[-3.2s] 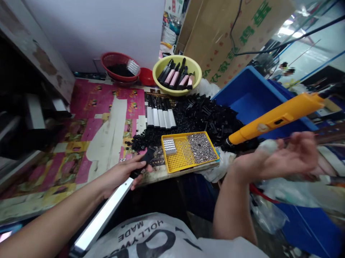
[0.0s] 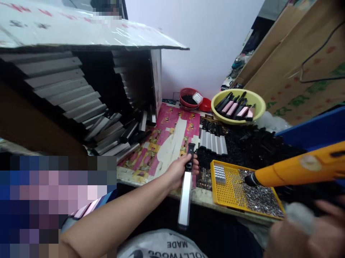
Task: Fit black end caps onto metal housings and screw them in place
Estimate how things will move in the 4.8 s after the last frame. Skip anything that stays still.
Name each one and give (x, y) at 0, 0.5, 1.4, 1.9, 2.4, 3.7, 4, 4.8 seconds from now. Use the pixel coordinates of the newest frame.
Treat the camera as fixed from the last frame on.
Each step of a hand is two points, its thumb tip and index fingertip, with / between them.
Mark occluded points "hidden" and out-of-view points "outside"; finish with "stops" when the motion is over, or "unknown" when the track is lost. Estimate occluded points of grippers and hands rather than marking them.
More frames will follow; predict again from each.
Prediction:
silver housing with black tip: (187, 191) (194, 131) (200, 132) stops
silver housing with black tip: hidden hidden (164, 173) (166, 175) (173, 179) (162, 189) (162, 187) (175, 188)
left hand: (193, 156)/(198, 157) (147, 133)/(143, 122) (168, 168)/(171, 166) (169, 164)/(175, 166) (175, 168)/(182, 170) (171, 167)/(177, 171) (176, 170)/(176, 179) (189, 171)/(190, 164)

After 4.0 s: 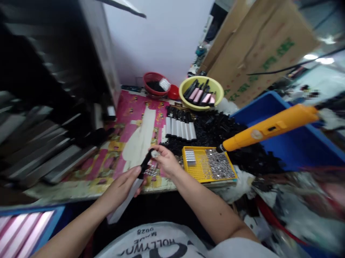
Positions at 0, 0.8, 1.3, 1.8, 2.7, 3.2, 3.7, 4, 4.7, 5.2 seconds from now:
yellow electric screwdriver: (268, 128) (268, 128) (268, 128) (268, 128) (268, 128) (268, 128) (268, 128) (246, 135) (252, 135) (221, 144)
silver housing with black tip: (129, 193) (147, 189) (147, 172) (140, 187) (166, 182) (168, 179) (148, 211) (161, 208) (162, 204) (160, 207)
left hand: (144, 171)/(146, 179) (160, 167)/(161, 158) (153, 154)/(156, 149) (149, 162)/(152, 156) (164, 186)/(172, 167) (170, 183)/(174, 165) (177, 177)/(177, 168) (182, 174)/(180, 167) stops
right hand: (149, 156)/(147, 151) (205, 140)/(206, 137) (168, 165)/(163, 158) (156, 205)/(150, 202) (182, 167)/(181, 168) (184, 162)/(182, 160) (257, 152)/(278, 142) (230, 138)/(236, 128) (226, 143)/(227, 134) (204, 154)/(200, 141)

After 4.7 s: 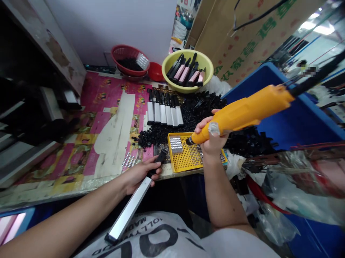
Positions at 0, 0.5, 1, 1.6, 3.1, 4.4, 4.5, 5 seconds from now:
yellow electric screwdriver: (240, 115) (203, 128) (202, 128) (278, 110) (225, 147) stops
silver housing with black tip: (134, 202) (133, 205) (134, 204) (123, 148) (153, 113) (148, 115) stops
black plastic end cap: (161, 157) (161, 159) (162, 159) (139, 122) hidden hidden hidden hidden
left hand: (161, 164)/(162, 159) (163, 165)/(165, 157) (163, 165)/(164, 156) (130, 144)/(129, 135) (158, 117)/(153, 112) (44, 167)/(39, 151) (49, 165)/(41, 151) (101, 164)/(114, 169)
right hand: (207, 126)/(210, 115) (178, 142)/(178, 127) (183, 140)/(185, 124) (238, 126)/(225, 108) (185, 114)/(185, 109) (153, 145)/(148, 140) (144, 155)/(138, 149) (135, 163)/(125, 155)

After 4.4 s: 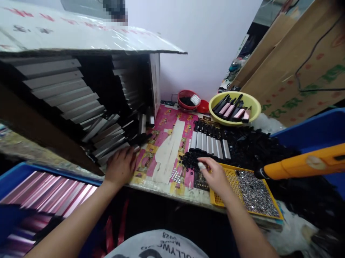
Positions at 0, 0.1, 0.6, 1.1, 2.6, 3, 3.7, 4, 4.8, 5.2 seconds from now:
silver housing with black tip: hidden hidden (161, 177) (172, 181) (152, 188) (169, 192) (189, 186) (188, 188) (208, 195) (206, 195)
left hand: (137, 157)/(136, 147) (138, 157)/(136, 147) (165, 167)/(170, 174) (175, 172)/(175, 171) (162, 165)/(166, 172) (181, 172)/(178, 175) (195, 186)/(195, 178) (192, 182)/(193, 178) (210, 200)/(217, 185) (211, 200)/(213, 183)
right hand: (202, 164)/(198, 158) (194, 170)/(189, 164) (181, 175)/(175, 165) (183, 166)/(186, 160) (182, 161)/(178, 159) (193, 164)/(187, 157) (252, 194)/(245, 188) (288, 188)/(289, 179) (235, 190)/(234, 190) (230, 189)/(230, 191)

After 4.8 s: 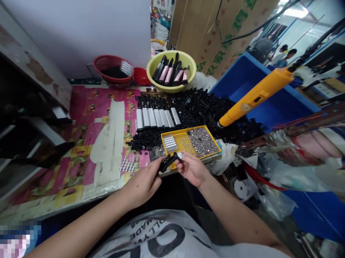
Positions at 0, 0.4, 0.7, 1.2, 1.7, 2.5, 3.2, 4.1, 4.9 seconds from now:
yellow electric screwdriver: (255, 97) (255, 97) (255, 97) (236, 102) (205, 110) (202, 110) (198, 111) (180, 123) (191, 124)
silver housing with black tip: (158, 172) (158, 172) (158, 172) (130, 206) (133, 202) (132, 204) (132, 205) (134, 203) (142, 184)
black plastic end cap: (170, 160) (168, 161) (167, 162) (156, 159) stops
left hand: (161, 175)/(166, 158) (163, 174)/(163, 158) (161, 174)/(162, 161) (158, 165)/(159, 160) (157, 162)/(157, 157) (157, 163)/(157, 160) (156, 164)/(157, 160) (158, 164)/(160, 158) (151, 186)/(150, 171)
right hand: (178, 155)/(180, 155) (175, 157)/(177, 157) (172, 158)/(174, 160) (207, 117)/(220, 104) (188, 118)/(195, 107) (186, 118)/(192, 108) (186, 119)/(192, 110) (164, 141)/(166, 126) (179, 138)/(175, 122)

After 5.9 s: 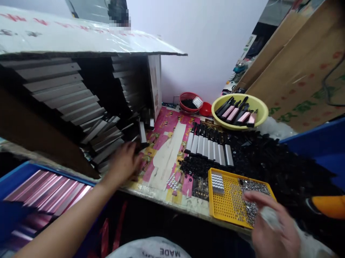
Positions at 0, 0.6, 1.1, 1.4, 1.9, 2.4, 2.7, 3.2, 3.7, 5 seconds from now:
silver housing with black tip: hidden (156, 185) (159, 189) (166, 193) (159, 204) (156, 200) (155, 203) (167, 190) (157, 195) (170, 222)
left hand: (148, 157)/(147, 148) (160, 173)/(165, 177) (162, 174)/(169, 176) (168, 179)/(174, 179) (172, 184)/(175, 188) (172, 178)/(172, 179) (173, 181)/(173, 182) (178, 188)/(178, 183) (174, 177)/(173, 175) (206, 206)/(207, 209)
right hand: (248, 203)/(240, 191) (182, 179)/(174, 170) (177, 174)/(177, 166) (176, 174)/(180, 167) (174, 191)/(177, 176) (202, 180)/(199, 177) (193, 176)/(190, 174) (184, 167)/(182, 167) (229, 146)/(229, 140) (223, 201)/(215, 189)

